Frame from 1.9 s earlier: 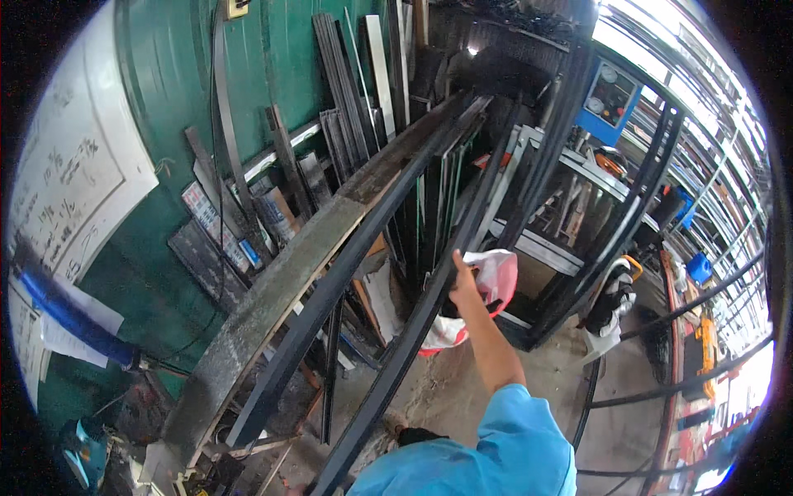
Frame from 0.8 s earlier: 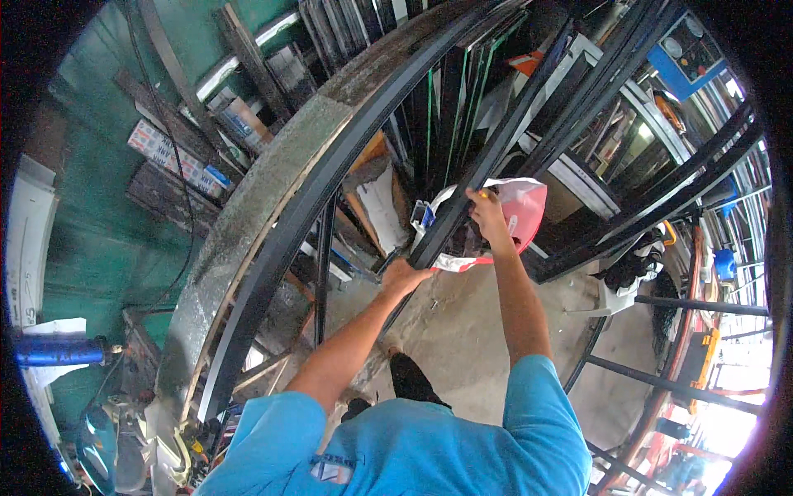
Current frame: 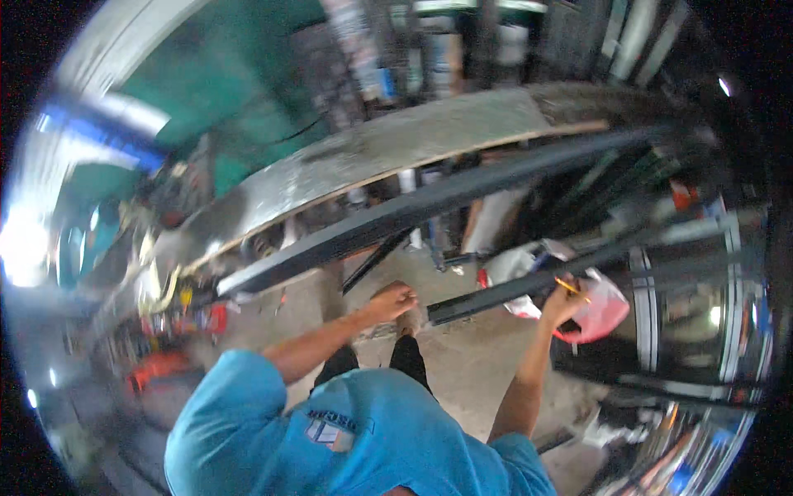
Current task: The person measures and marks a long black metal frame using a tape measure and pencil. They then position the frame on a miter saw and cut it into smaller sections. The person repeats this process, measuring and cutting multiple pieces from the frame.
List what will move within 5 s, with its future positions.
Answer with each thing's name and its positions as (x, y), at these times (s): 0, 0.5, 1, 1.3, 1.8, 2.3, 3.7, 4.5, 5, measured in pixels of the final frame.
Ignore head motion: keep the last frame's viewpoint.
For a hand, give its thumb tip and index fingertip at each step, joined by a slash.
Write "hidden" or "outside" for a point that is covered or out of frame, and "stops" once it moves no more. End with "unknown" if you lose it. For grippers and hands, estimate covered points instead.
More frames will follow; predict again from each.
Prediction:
long black metal profile: (471, 186) (469, 186) (456, 186) (393, 219) (245, 262) (239, 248) (182, 244) (147, 269) (147, 269)
yellow and black tape measure: (186, 295) (186, 295) (186, 295) (186, 295) (186, 295) (186, 295) (215, 292) (164, 293) (168, 246)
yellow pencil: (571, 289) (566, 166) (533, 203) (453, 242) (311, 264) (234, 274) (217, 271) (173, 294) hidden
left hand: (416, 302)/(412, 292) (298, 272)/(279, 248) (237, 292)/(218, 281) (194, 330)/(177, 317) (153, 333)/(143, 326) (137, 324)/(126, 314) (130, 296)/(124, 287) (150, 298)/(153, 294) (124, 292)/(126, 294)
right hand: (567, 275)/(576, 277) (561, 153)/(541, 147) (523, 157)/(503, 150) (430, 201)/(408, 193) (278, 233)/(277, 220) (208, 253)/(209, 250) (225, 296)/(211, 276) (169, 304)/(172, 284) (189, 246)/(194, 225)

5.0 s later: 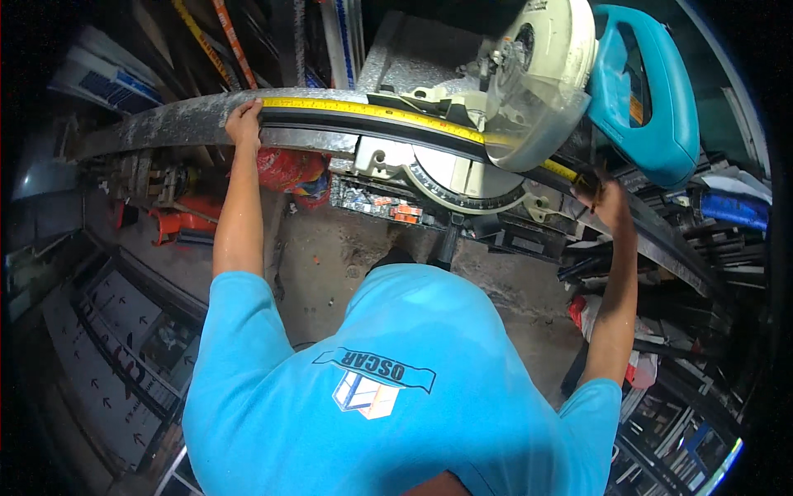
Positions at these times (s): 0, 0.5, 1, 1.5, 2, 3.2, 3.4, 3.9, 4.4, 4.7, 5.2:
yellow pencil: hidden hidden hidden hidden hidden hidden hidden (487, 196) (476, 166) stops
left hand: (261, 99)/(255, 103) (252, 103)/(247, 105) (374, 128)/(375, 105) (319, 127)/(315, 112) (333, 107)/(329, 104) (291, 106)/(288, 103) (313, 110)/(308, 106) (398, 127)/(386, 119) stops
right hand: (574, 191)/(584, 175) (578, 172)/(584, 166) (574, 165)/(585, 169) (574, 169)/(590, 171) (580, 173)/(587, 171) (581, 167)/(587, 164) (576, 165)/(590, 160) (467, 174)/(466, 155) (449, 148)/(450, 147) stops

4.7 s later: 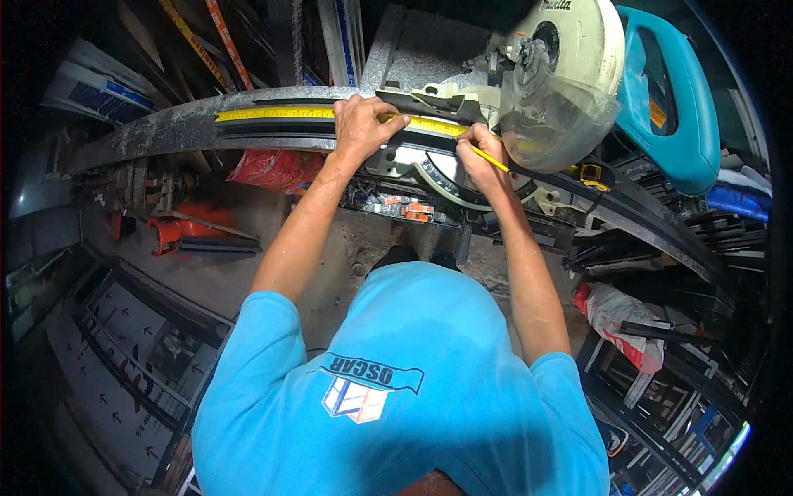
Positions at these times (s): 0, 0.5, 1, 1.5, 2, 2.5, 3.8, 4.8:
long black metal profile: (533, 175) (533, 175) (533, 175) (533, 175) (533, 175) (533, 175) (537, 154) (553, 160)
yellow and black tape measure: (595, 176) (595, 175) (592, 175) (594, 177) (589, 173) (573, 193) (566, 244) (566, 244)
yellow pencil: (487, 157) (487, 158) (486, 155) (491, 160) (589, 192) (572, 207) (612, 194) (705, 218)
left hand: (407, 120)/(393, 115) (408, 121)/(394, 115) (408, 121)/(394, 115) (408, 121)/(395, 115) (401, 118)/(393, 113) (478, 193)/(475, 180) (349, 123)/(336, 107) (383, 125)/(368, 98)
right hand: (462, 141)/(460, 143) (460, 141)/(460, 144) (459, 141)/(458, 143) (461, 151)/(460, 153) (579, 175)/(603, 174) (573, 188)/(602, 182) (610, 178)/(611, 185) (703, 160)/(682, 150)

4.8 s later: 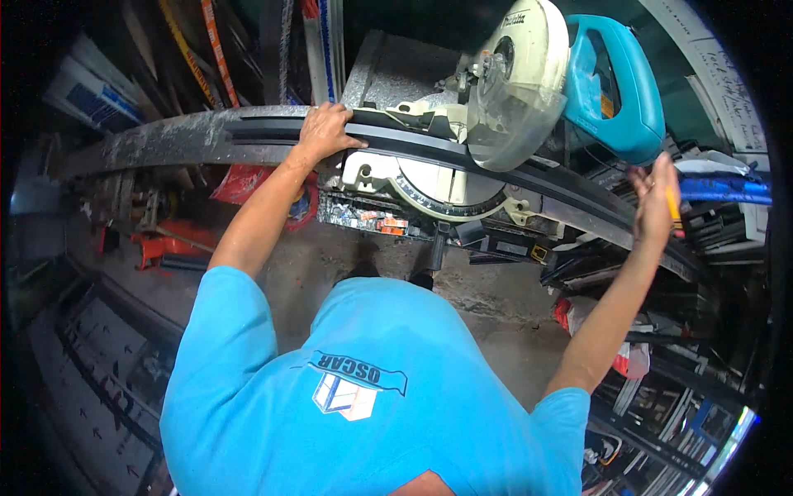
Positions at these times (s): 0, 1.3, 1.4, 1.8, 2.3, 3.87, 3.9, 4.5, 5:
long black metal profile: (523, 174) (515, 174) (514, 174) (510, 173) (504, 173) (491, 178) (493, 179) (507, 185) (517, 199)
yellow pencil: (673, 207) (622, 188) (623, 189) (618, 195) (614, 204) (633, 210) (633, 211) (597, 231) (564, 245)
teal and cream miter saw head: (558, 84) (524, 135) (524, 136) (521, 137) (520, 139) (519, 144) (520, 145) (516, 157) (511, 167)
left hand: (361, 144)/(348, 118) (378, 146)/(356, 122) stops
right hand: (665, 152)/(645, 147) (589, 141)/(595, 141) (589, 142)/(594, 141) (586, 145)/(594, 142) (586, 153)/(592, 147) (609, 163)/(570, 179) (608, 163)/(570, 179) (589, 185)/(554, 192) (564, 205)/(533, 211)

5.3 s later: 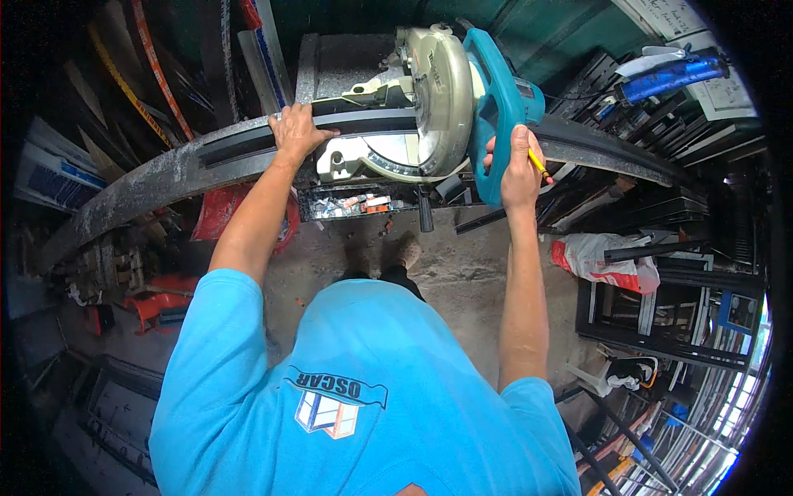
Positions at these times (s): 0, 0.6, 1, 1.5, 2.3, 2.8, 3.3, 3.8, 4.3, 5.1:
long black metal profile: (486, 123) (538, 130) (543, 131) (562, 140) stops
short black profile piece with orange side: hidden hidden hidden (303, 142) (298, 157) stops
yellow and black tape measure: (520, 191) (520, 191) (520, 191) (520, 191) (536, 189) (449, 214) (453, 195) (454, 165) (447, 161) (439, 164)
yellow pencil: (538, 162) (530, 165) (528, 151) (589, 75) (536, 201) (482, 221) (479, 215) (471, 188) (457, 181) (445, 179)
teal and cream miter saw head: (468, 107) (466, 112) (469, 109) (485, 62) (488, 27) stops
left hand: (335, 135)/(308, 113) (335, 134)/(308, 112) (334, 133)/(307, 110) (299, 145)/(291, 129) (381, 230)/(380, 218) (435, 203)/(433, 210) (253, 155)/(256, 153) (196, 157)/(193, 158) (189, 161)/(186, 165) (188, 162)/(182, 165)
right hand: (524, 125)/(501, 143) (516, 128)/(497, 144) (514, 120)/(495, 137) (564, 45)/(544, 51) (536, 192)/(541, 185) (461, 205)/(452, 203) (452, 219)/(455, 177) (455, 184)/(451, 152) (442, 175)/(440, 144) (433, 174)/(435, 144)

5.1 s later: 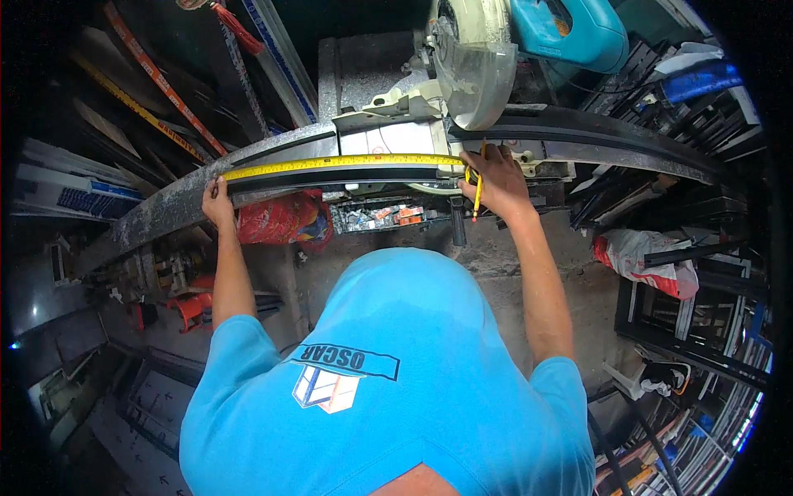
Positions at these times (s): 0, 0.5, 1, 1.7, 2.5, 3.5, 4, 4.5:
long black metal profile: (601, 139) (601, 139) (601, 139) (601, 139) (624, 139) (648, 151) stops
short black profile piece with orange side: (326, 176) (326, 176) (326, 176) (326, 176) (326, 176) (329, 170) (336, 159) (337, 175)
yellow and black tape measure: (472, 172) (472, 172) (476, 211) (551, 199) (560, 197) stops
yellow pencil: (478, 190) (479, 189) (485, 231) (549, 211) (538, 142) (563, 179) (470, 187) (454, 163)
left hand: (220, 176)/(214, 179) (222, 174)/(216, 177) (327, 184)/(323, 173) (377, 223)/(374, 216) (379, 266)/(372, 257) (338, 160)/(330, 151) (367, 152)/(351, 142) (365, 137)/(361, 143)
right hand: (465, 185)/(467, 153) (464, 185)/(465, 154) (464, 228)/(473, 181) (545, 203)/(544, 184) (535, 130)/(534, 115) (552, 155)/(547, 149) (444, 204)/(435, 202) (424, 155)/(421, 165)

